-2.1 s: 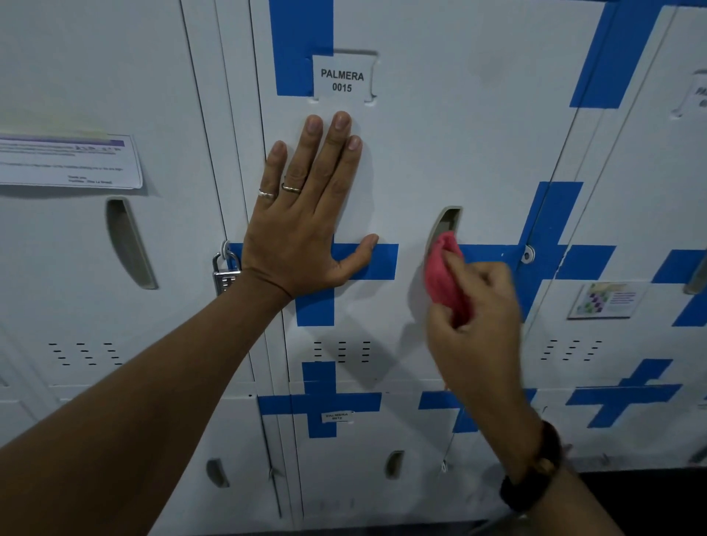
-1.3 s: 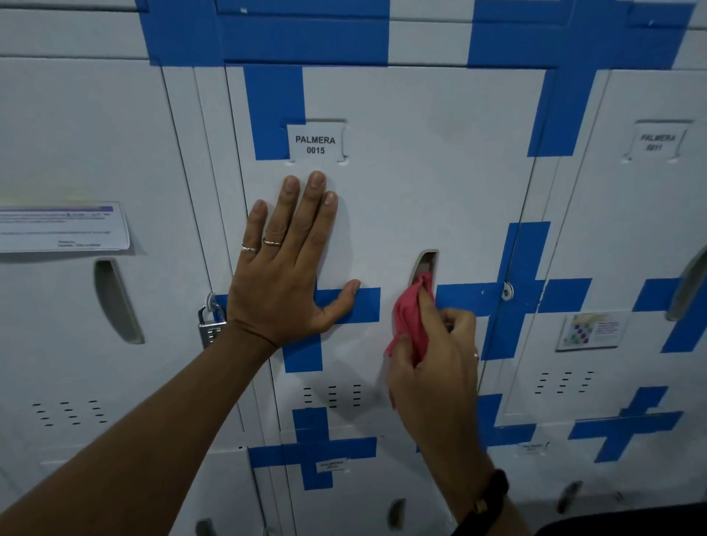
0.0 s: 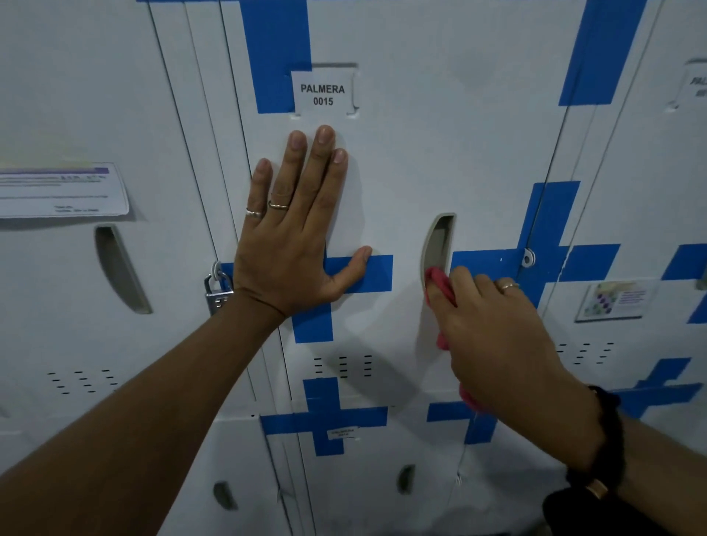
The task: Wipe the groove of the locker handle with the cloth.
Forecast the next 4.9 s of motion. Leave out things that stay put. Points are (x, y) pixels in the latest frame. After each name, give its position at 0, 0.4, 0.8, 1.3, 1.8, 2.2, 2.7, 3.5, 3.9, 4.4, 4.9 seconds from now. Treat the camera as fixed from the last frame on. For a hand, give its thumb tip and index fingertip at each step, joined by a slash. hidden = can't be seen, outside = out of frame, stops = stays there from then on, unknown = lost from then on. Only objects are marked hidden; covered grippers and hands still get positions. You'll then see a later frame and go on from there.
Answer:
pink cleaning cloth: (442, 294) (522, 352) (496, 348) (445, 350) (424, 364) (436, 321) (444, 272) (414, 363) (443, 363) (422, 381) (401, 357)
left hand: (362, 232)/(322, 146) (362, 234)/(322, 147) (361, 233)/(324, 148) (361, 233)/(324, 148) (363, 234)/(324, 148) (447, 354)/(420, 301) (472, 283)/(432, 254) (430, 301)/(426, 286) (444, 301)/(433, 305) (431, 345)/(425, 296) (424, 312)/(428, 299)
right hand: (451, 333)/(437, 271) (461, 286)/(425, 272) (458, 296)/(423, 283) (442, 323)/(421, 283) (429, 322)/(429, 288) (452, 285)/(458, 266) (453, 288)/(455, 246) (446, 505)/(449, 510) (445, 504)/(450, 514) (445, 463)/(447, 459) (435, 316)/(425, 323)

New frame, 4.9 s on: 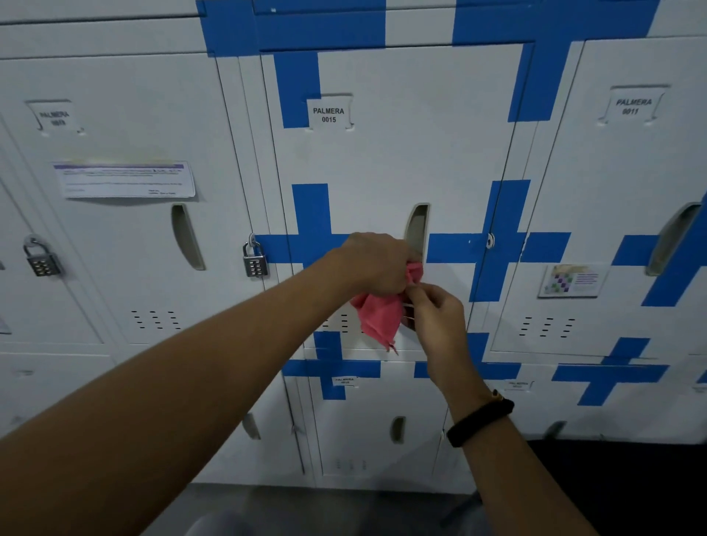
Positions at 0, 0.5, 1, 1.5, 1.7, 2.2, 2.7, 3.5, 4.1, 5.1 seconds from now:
pink cleaning cloth: (383, 312) (413, 292) (411, 301) (414, 311) (415, 276) (423, 242) (364, 272) (366, 181) (424, 216) (401, 319)
left hand: (403, 278)/(409, 270) (421, 275)/(413, 239) (415, 339)/(417, 280) (414, 319)/(396, 272) (400, 284)/(377, 225) (376, 275)/(355, 212) (370, 234)/(368, 215) (331, 189)/(315, 176) (361, 250)/(347, 224) (375, 308)/(360, 275)
right hand: (411, 282)/(403, 287) (432, 275)/(427, 270) (424, 292)/(426, 293) (436, 273)/(437, 279) (440, 232)/(438, 241) (440, 197)/(445, 209) (367, 221)/(371, 228) (350, 202)/(367, 161) (413, 227)/(464, 198) (402, 345)/(389, 304)

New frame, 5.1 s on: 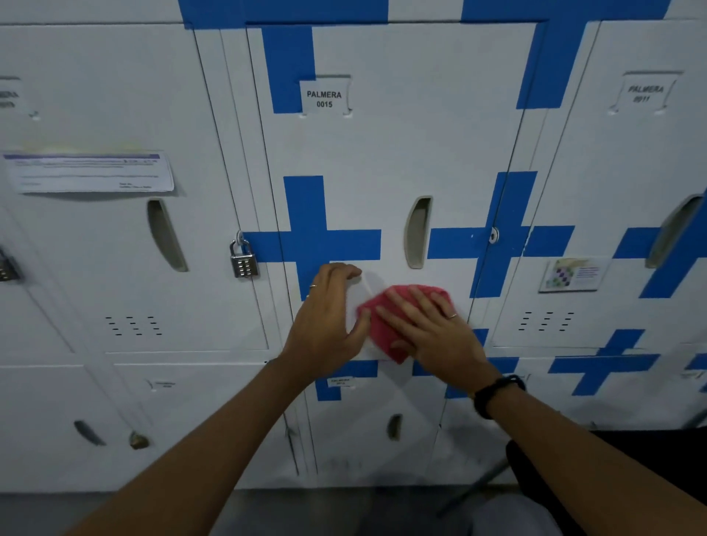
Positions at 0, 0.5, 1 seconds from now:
pink cleaning cloth: (399, 317) (410, 313) (551, 410)
left hand: (374, 308)/(358, 273) (389, 283)/(382, 275) (514, 383)/(502, 355)
right hand: (400, 344)/(387, 302) (405, 327)/(399, 288) (572, 387)/(574, 358)

